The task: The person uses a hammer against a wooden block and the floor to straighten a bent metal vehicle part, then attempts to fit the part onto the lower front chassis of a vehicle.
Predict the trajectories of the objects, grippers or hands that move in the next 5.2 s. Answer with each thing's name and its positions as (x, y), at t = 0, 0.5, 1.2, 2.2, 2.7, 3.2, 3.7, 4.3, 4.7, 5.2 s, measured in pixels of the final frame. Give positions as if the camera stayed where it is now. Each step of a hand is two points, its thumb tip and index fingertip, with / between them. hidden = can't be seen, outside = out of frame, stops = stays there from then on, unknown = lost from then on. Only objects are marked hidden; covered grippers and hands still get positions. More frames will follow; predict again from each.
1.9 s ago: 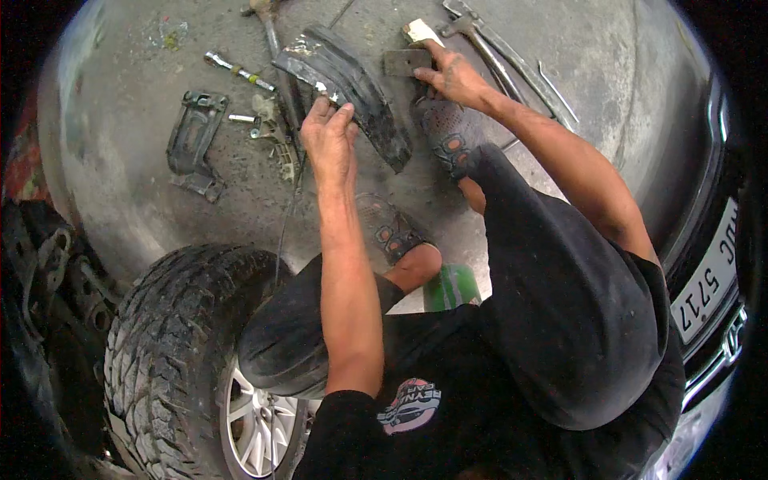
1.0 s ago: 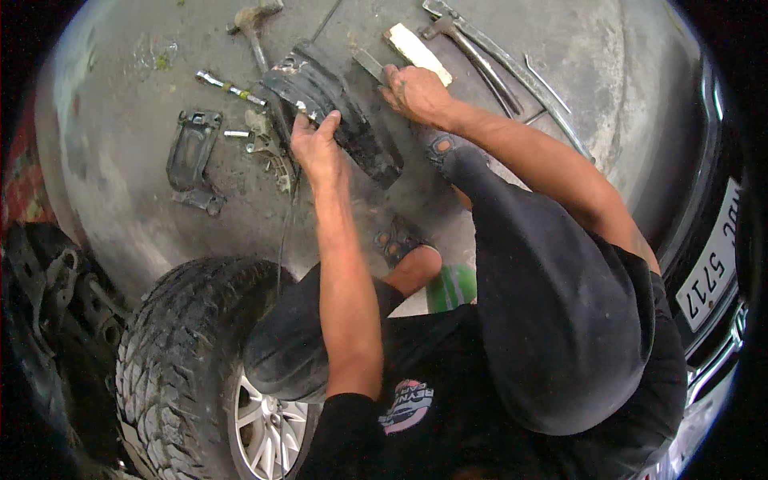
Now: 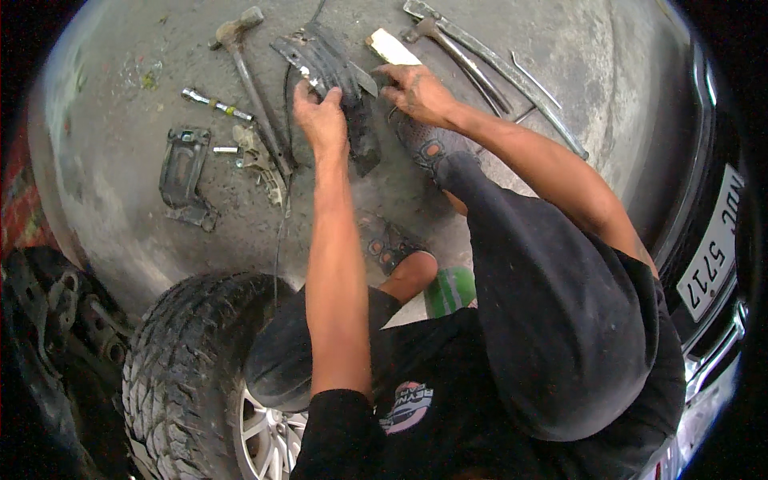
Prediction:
bent dark metal channel part: (340, 91) (358, 83) (320, 106) (339, 77) (333, 82) (339, 81) (308, 99) (316, 98) stops
small flat steel block: (365, 79) (363, 80) (355, 81) (355, 81) (363, 71) (382, 77) (355, 70) (356, 76) (350, 82) (349, 87)
left hand: (338, 84)/(319, 72) (357, 75)/(337, 59) (337, 102)/(314, 90) (347, 82)/(317, 72) (348, 80)/(330, 67) (347, 82)/(331, 69) (316, 100)/(303, 90) (330, 104)/(313, 92) stops
right hand: (387, 86)/(380, 67) (413, 81)/(411, 71) (411, 418)/(391, 391) (404, 84)/(393, 64) (369, 85)/(378, 76) (374, 89)/(375, 72) (363, 94)/(371, 77) (364, 88)/(358, 60) (361, 98)/(350, 61) (364, 97)/(337, 66)

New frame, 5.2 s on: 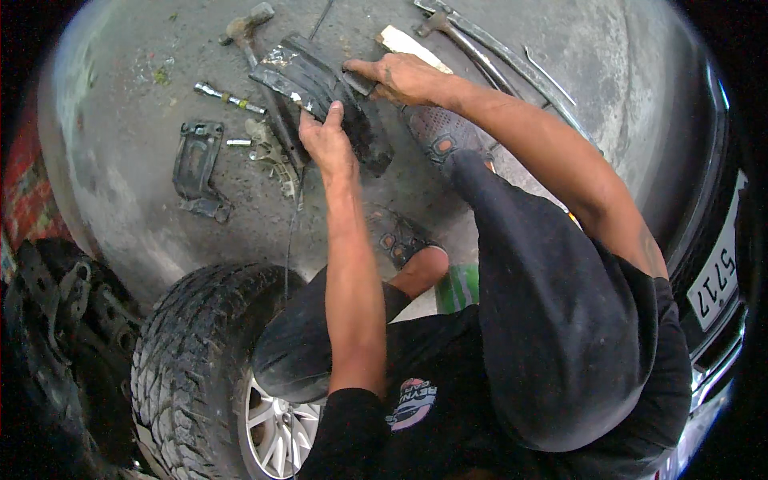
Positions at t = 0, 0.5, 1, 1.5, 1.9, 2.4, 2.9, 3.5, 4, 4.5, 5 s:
bent dark metal channel part: (329, 95) (340, 89) (342, 89) (345, 84) (343, 93) (346, 79) (338, 93) (342, 104) (341, 85) stops
small flat steel block: (358, 83) (366, 79) (367, 76) (375, 73) hidden hidden hidden (362, 81) stops
small metal-handled hammer: (473, 54) (473, 54) (473, 54) (473, 54) (466, 46) (464, 44) (419, 54) (405, 63) (407, 70) (400, 73) (395, 86)
left hand: (340, 99)/(322, 83) (354, 94)/(335, 86) (359, 90)/(342, 85) (365, 94)/(348, 89) (357, 93)/(343, 91) (363, 93)/(353, 90) (350, 99)/(342, 87) (350, 98)/(338, 86) (362, 89)/(350, 89) (361, 91)/(347, 86) (360, 91)/(354, 91)
right hand: (374, 92)/(346, 62) (375, 91)/(357, 57) (373, 81)/(360, 54) (373, 78)/(377, 62) (497, 69)/(502, 55) (490, 81)/(496, 68) (445, 98)/(450, 83) (429, 104)/(436, 91) (436, 106)/(437, 84) (438, 110)/(438, 79) (430, 113)/(431, 88)

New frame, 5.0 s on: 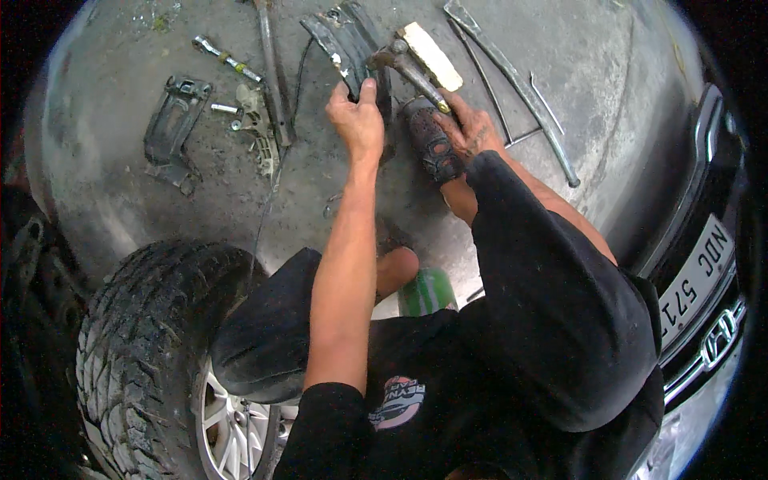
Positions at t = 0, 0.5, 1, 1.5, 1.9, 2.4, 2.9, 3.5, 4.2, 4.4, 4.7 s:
bent dark metal channel part: (358, 65) (358, 66) (358, 67) (359, 71) (356, 77) (362, 59) (372, 80) (317, 90) (338, 88) (336, 83) (362, 88)
small metal-handled hammer: (418, 78) (434, 70) (437, 57) (478, 59) (482, 67) stops
left hand: (372, 76)/(365, 76) (370, 78)/(361, 79) (363, 78)/(359, 76) (359, 79)/(356, 72) (342, 61)/(346, 49) (316, 55)/(330, 38) (343, 64)/(346, 55) (314, 78)/(312, 69) (338, 87)/(314, 77) (342, 79)/(317, 68) (366, 87)/(340, 72)
right hand: (437, 112)/(441, 90) (444, 111)/(446, 83) (453, 97)/(456, 81) (476, 90)/(484, 70) (395, 151)/(383, 107) (412, 132)/(413, 79) (409, 136)/(412, 100) (401, 76)/(380, 38) (376, 91)/(376, 51) (398, 82)/(391, 46) (425, 72)/(426, 54)

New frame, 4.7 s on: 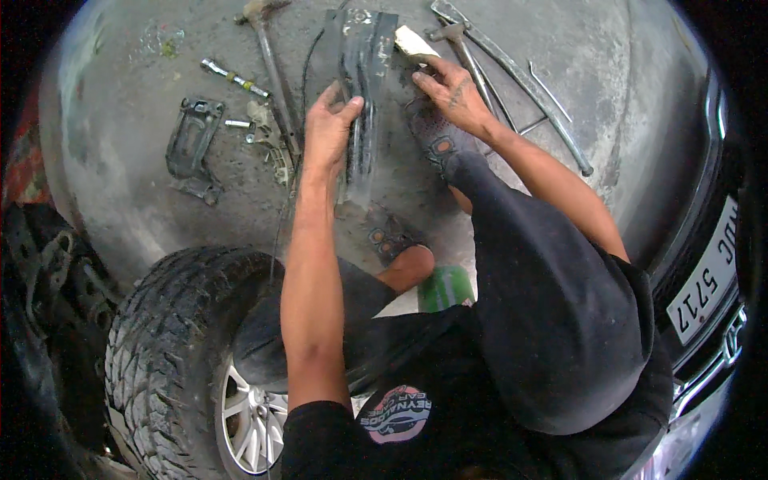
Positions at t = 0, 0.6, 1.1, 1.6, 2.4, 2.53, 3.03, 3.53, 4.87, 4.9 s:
bent dark metal channel part: (361, 96) (382, 105) (321, 98) (386, 108) (397, 110) (393, 112) (393, 110) (390, 106) (396, 110) (397, 110)
small metal-handled hammer: (470, 65) (470, 63) (478, 64) (440, 55) (408, 92) (406, 90) (408, 89) (418, 82) stops
left hand: (363, 95)/(340, 82) (377, 101)/(363, 78) (325, 91)/(307, 76) (379, 101)/(365, 82) (386, 96)/(377, 76) (383, 99)/(373, 79) (376, 95)/(363, 77) (379, 97)/(374, 84) (384, 96)/(379, 82) (387, 96)/(381, 83)
right hand: (420, 74)/(420, 56) (478, 83)/(486, 61) (484, 81)/(495, 72) (466, 94)/(462, 64) (450, 109)/(434, 76) (448, 108)/(434, 76) (444, 107)/(434, 78) (455, 105)/(447, 75) (451, 102)/(438, 69) (451, 102)/(438, 69)

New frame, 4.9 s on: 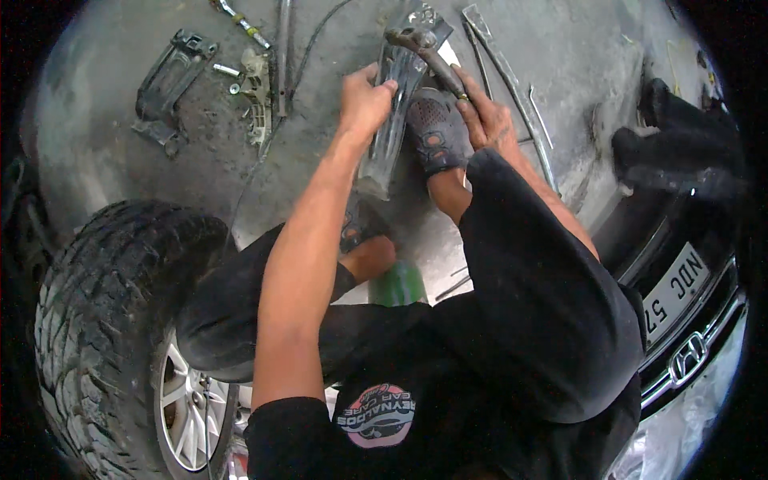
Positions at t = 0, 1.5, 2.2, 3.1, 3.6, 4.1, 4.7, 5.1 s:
bent dark metal channel part: (397, 96) (421, 98) (426, 98) (434, 98) (424, 98) (424, 99) (408, 99) (406, 97)
small metal-handled hammer: (439, 68) (442, 86) (437, 77) (441, 78) (436, 77) (451, 50) (475, 68) (435, 75)
left hand: (393, 80)/(389, 66) (416, 81)/(410, 67) (416, 83)/(410, 72) (419, 84)/(414, 69) (412, 80)/(408, 69) (413, 82)/(412, 70) (406, 80)/(406, 70) (401, 84)/(400, 71)
right hand: (460, 101)/(457, 67) (468, 118)/(466, 82) (476, 111)/(458, 76) (478, 110)/(457, 72) (473, 104)/(454, 68) (478, 99)/(466, 52) (480, 109)/(488, 65) (455, 110)/(454, 69)

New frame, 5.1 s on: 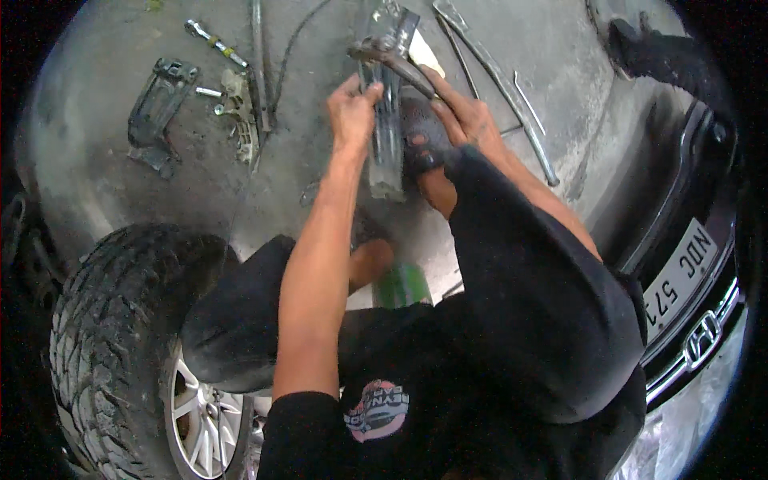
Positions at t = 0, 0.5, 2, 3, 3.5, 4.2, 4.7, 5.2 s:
bent dark metal channel part: (386, 98) (386, 103) (394, 97) (385, 104) (379, 94) (345, 64) (357, 76) (316, 349)
small metal-handled hammer: (409, 73) (411, 82) (476, 69) (434, 83) (436, 60) (483, 79) stops
left hand: (379, 86)/(378, 74) (376, 88)/(375, 75) (390, 79)/(388, 65) (379, 85)/(381, 72) (377, 82)/(375, 70) (327, 52)/(338, 44) (87, 56)/outside unknown
right hand: (434, 106)/(427, 65) (432, 119)/(427, 84) (459, 103)/(461, 80) (436, 106)/(441, 89) (455, 94)/(455, 92) (398, 134)/(394, 94) (556, 202)/(501, 93) (458, 389)/(498, 326)

